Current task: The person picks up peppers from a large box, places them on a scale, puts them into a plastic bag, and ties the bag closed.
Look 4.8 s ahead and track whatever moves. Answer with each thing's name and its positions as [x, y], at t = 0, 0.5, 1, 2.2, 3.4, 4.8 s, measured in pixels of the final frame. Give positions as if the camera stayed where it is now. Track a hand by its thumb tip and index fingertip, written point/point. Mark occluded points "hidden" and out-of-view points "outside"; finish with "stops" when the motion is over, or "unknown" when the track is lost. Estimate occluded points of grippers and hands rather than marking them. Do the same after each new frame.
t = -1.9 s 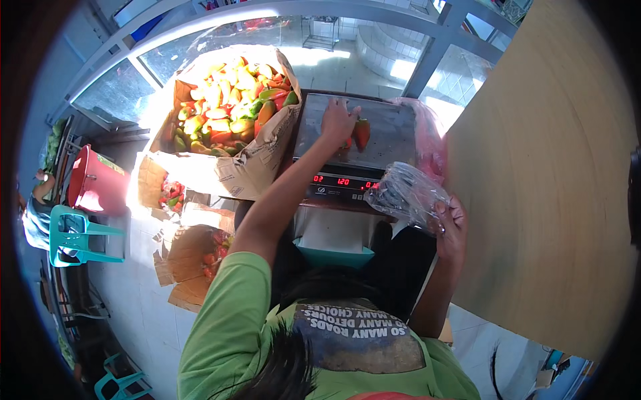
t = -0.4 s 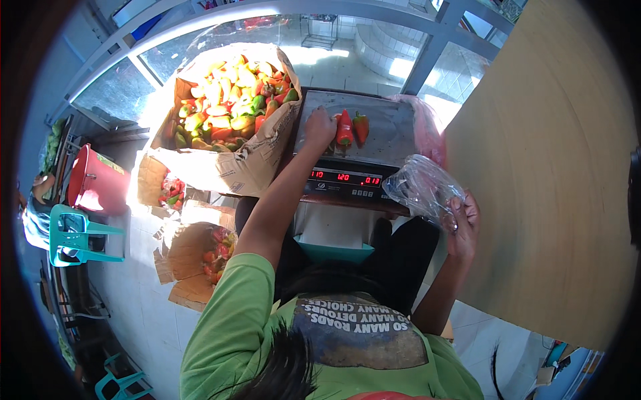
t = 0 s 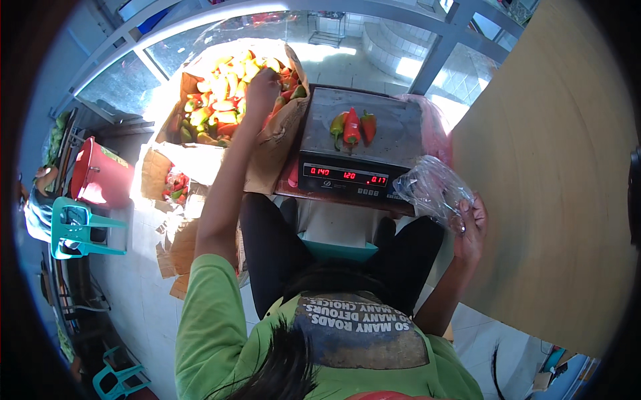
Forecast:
left hand: [276, 79]/[277, 75] [228, 122]/[222, 112] [236, 110]/[221, 94] [227, 111]/[228, 109] [212, 106]/[213, 105] [215, 118]/[220, 125]
right hand: [465, 198]/[462, 197] [460, 198]/[457, 195] stops

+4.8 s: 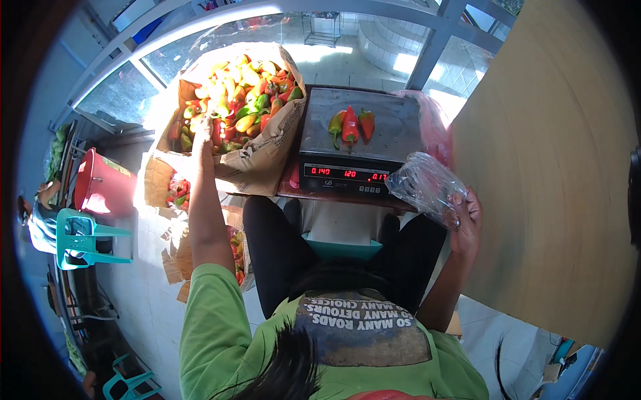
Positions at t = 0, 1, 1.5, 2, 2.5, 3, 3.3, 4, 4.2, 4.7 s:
clear plastic bag: [426, 186] [431, 185] [432, 185] [431, 186] [430, 185] [369, 198] [333, 218] [314, 188] [320, 183] [329, 173]
long red pepper: [350, 126] [350, 126] [350, 126] [350, 126] [350, 126] [350, 126] [350, 126] [346, 119] [346, 118] [359, 167]
stubby dark orange pepper: [367, 124] [367, 124] [367, 124] [367, 124] [367, 124] [367, 124] [367, 124] [358, 145] [355, 151] [349, 166]
small orange-red pepper: hidden [353, 107] [365, 117] [364, 116] [359, 124] [359, 124] [359, 124] hidden hidden hidden
left hand: [216, 122]/[221, 129] [354, 115]/[343, 113] [371, 124]/[353, 114] [370, 121]/[353, 111] [351, 124]/[340, 117] [275, 104]/[265, 98] [333, 204]/[340, 195] [300, 195]/[292, 187] [302, 188]/[297, 179] [312, 179]/[310, 168]
right hand: [457, 194]/[454, 190] [463, 195]/[461, 194] [464, 194]/[460, 193] [463, 195]/[460, 190] [464, 194]/[461, 191] [391, 204]/[393, 197] [346, 213]/[343, 199] [341, 133]/[356, 111] [343, 133]/[357, 114] [367, 177]/[357, 154]

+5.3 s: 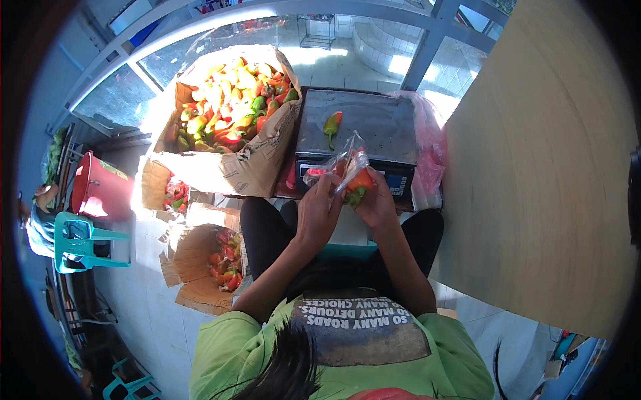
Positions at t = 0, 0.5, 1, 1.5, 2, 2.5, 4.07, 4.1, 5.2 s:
clear plastic bag: [343, 166] [354, 164] [352, 165] [349, 158] [346, 166] [336, 166] [325, 181] [325, 181] [334, 176]
green pepper with orange tip: [333, 124] [333, 124] [333, 124] [333, 124] [333, 124] [333, 124] [338, 180] [338, 178] [335, 190]
long red pepper: [358, 180] [361, 171] [355, 172] [347, 153] [341, 168] [333, 163] hidden hidden [324, 178]
left hand: [339, 194]/[338, 181] [343, 186]/[341, 166] [334, 180]/[335, 169] [317, 172]/[317, 157] [319, 161]/[320, 154] [306, 147]/[317, 146] [319, 158]/[324, 165] [319, 158]/[325, 165] [307, 153]/[308, 154]
right hand: [369, 168]/[351, 164] [377, 160]/[362, 153] [370, 161]/[361, 152] [349, 159]/[362, 143] [350, 167]/[357, 157] [359, 180]/[355, 169] [333, 188]/[339, 170] [334, 187]/[340, 170] [360, 180]/[359, 164]

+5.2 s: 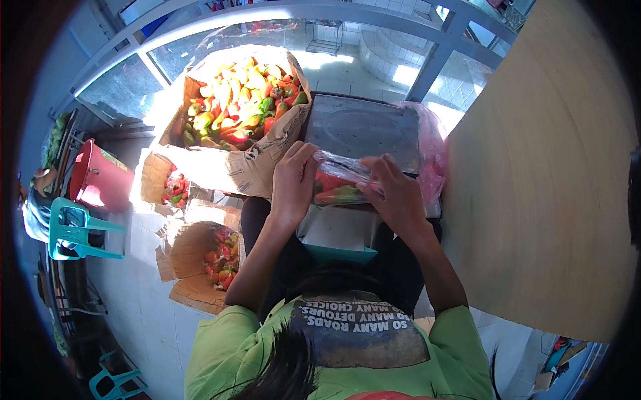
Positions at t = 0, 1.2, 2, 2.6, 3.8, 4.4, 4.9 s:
clear plastic bag: [342, 180] [365, 165] [386, 166] [351, 168] [371, 170] [369, 180] [363, 171]
green pepper with orange tip: [340, 194] [374, 196] [358, 198] [369, 201] [347, 211] [340, 220] [347, 213]
long red pepper: [333, 181] [367, 184] hidden hidden hidden hidden hidden
left hand: [316, 156]/[317, 157] [355, 177]/[351, 135] [391, 140]/[394, 140] [387, 189]/[391, 176] [374, 179]/[372, 198] [367, 195]/[364, 209] [374, 184]/[373, 194]
right hand: [367, 186]/[367, 170] [385, 161]/[402, 156] [367, 182]/[369, 163] [362, 156]/[364, 146] [412, 148]/[421, 145] [402, 110]/[401, 112] [367, 165]/[370, 146]

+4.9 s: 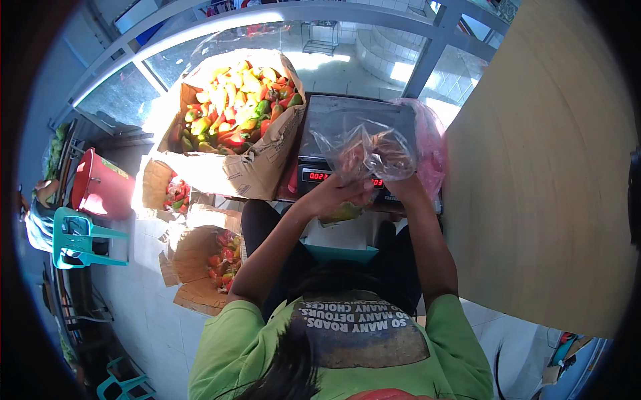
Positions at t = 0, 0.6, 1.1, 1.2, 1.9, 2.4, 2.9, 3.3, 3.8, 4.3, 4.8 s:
clear plastic bag: [359, 170] [354, 188] [353, 182] [354, 185] [345, 191] [381, 157] [355, 159] [353, 177] [369, 205] [401, 166] [386, 200]
green pepper with orange tip: [345, 212] [344, 207] hidden hidden hidden [382, 142] [357, 148] [359, 188] [382, 202] [409, 162] [391, 177]
long red pepper: hidden [337, 222] hidden hidden hidden [396, 162] [350, 163] [344, 184] [361, 210] [391, 174] [383, 210]
left hand: [370, 182]/[370, 192] [358, 178]/[356, 188] [349, 188]/[353, 173] [349, 188]/[353, 171] [346, 197]/[350, 183] [366, 128]/[364, 133] [344, 137]/[334, 143] [353, 161]/[345, 160] [379, 183]/[380, 168] [393, 145]/[384, 137] [387, 188]/[385, 176]
right hand: [363, 164]/[365, 144] [427, 118]/[438, 99] [374, 179]/[369, 170] [381, 178]/[376, 169] [416, 177]/[419, 178] [366, 154]/[352, 157] [340, 187]/[338, 195] [387, 165]/[385, 161] [386, 153]/[379, 154] [382, 170]/[364, 184] [407, 167]/[399, 170]

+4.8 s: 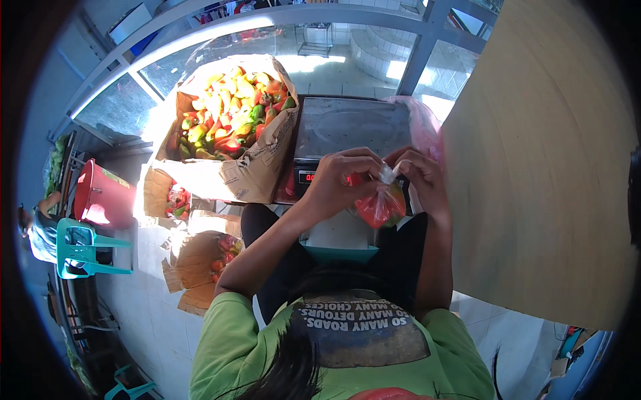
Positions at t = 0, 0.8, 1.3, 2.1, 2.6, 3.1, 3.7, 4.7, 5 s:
clear plastic bag: [380, 198] [361, 190] [384, 229] [367, 175] [364, 176] [374, 204] [350, 159] [342, 136] [339, 137]
green pepper with orange tip: [384, 175] [356, 201] [400, 213] hidden hidden hidden hidden hidden hidden
long red pepper: [377, 208] [380, 220] [383, 229] hidden hidden [377, 202] hidden hidden hidden
left hand: [379, 186]/[377, 174] [358, 179]/[354, 174] [392, 196]/[392, 184] [359, 171]/[354, 166] [363, 172]/[359, 165] [379, 172]/[375, 166] [346, 157]/[343, 159] [350, 160]/[351, 141] [348, 161]/[351, 143]
right hand: [400, 164]/[392, 167] [383, 179]/[384, 180] [389, 170]/[377, 173] [376, 178]/[373, 180] [379, 161]/[377, 171] [375, 165]/[369, 163] [358, 164]/[353, 173] [355, 141]/[358, 136] [353, 145]/[357, 142]

